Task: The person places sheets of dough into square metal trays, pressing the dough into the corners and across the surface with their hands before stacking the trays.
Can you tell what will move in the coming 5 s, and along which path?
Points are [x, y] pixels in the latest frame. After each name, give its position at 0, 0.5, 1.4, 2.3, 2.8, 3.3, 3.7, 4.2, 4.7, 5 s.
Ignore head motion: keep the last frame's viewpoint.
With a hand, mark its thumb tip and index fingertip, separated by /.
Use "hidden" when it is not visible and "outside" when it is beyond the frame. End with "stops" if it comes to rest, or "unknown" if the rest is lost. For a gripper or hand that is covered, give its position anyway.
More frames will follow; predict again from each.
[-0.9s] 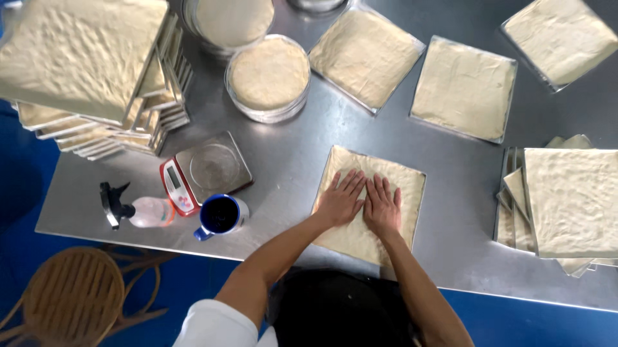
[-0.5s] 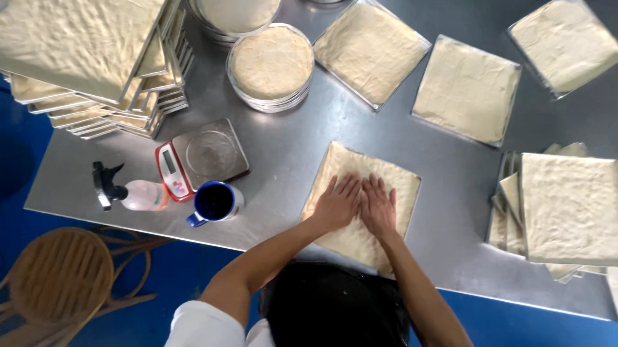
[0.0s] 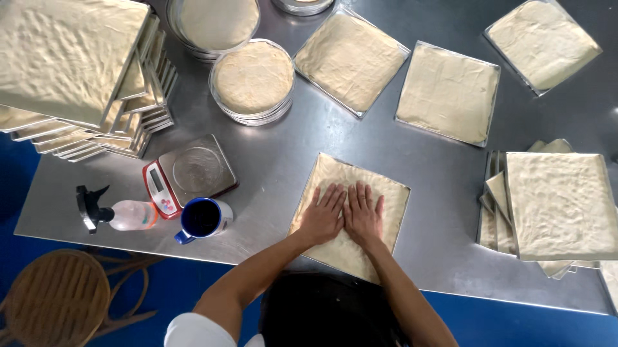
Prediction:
square metal tray of dough: [349, 217] [348, 214] [347, 210] [342, 216] [346, 222] [346, 219] [347, 218] [346, 208] stops
left hand: [343, 217]/[342, 191] [342, 213]/[341, 187] [338, 214]/[340, 188] [393, 292]/[400, 254] [352, 214]/[348, 189] [335, 213]/[331, 190] [309, 245]/[307, 219] [309, 241]/[307, 213] [310, 229]/[307, 205] [311, 223]/[309, 201]
right hand: [346, 204]/[352, 184] [347, 200]/[351, 182] [343, 204]/[350, 184] [342, 207]/[348, 188] [345, 208]/[351, 188] [342, 206]/[347, 187] [340, 205]/[345, 186] [317, 228]/[321, 205] [310, 221]/[314, 198] [310, 214]/[316, 193]

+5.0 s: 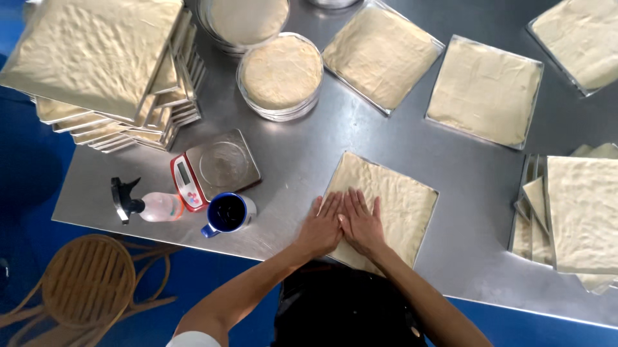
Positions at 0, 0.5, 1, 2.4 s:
square metal tray of dough: [377, 214] [377, 223] [372, 219] [368, 234]
left hand: [341, 232]/[339, 208] [340, 230]/[339, 205] [342, 220]/[342, 196] [350, 209]/[350, 182]
right hand: [340, 223]/[346, 200] [342, 220]/[346, 201] [344, 207]/[348, 190] [348, 202]/[359, 181]

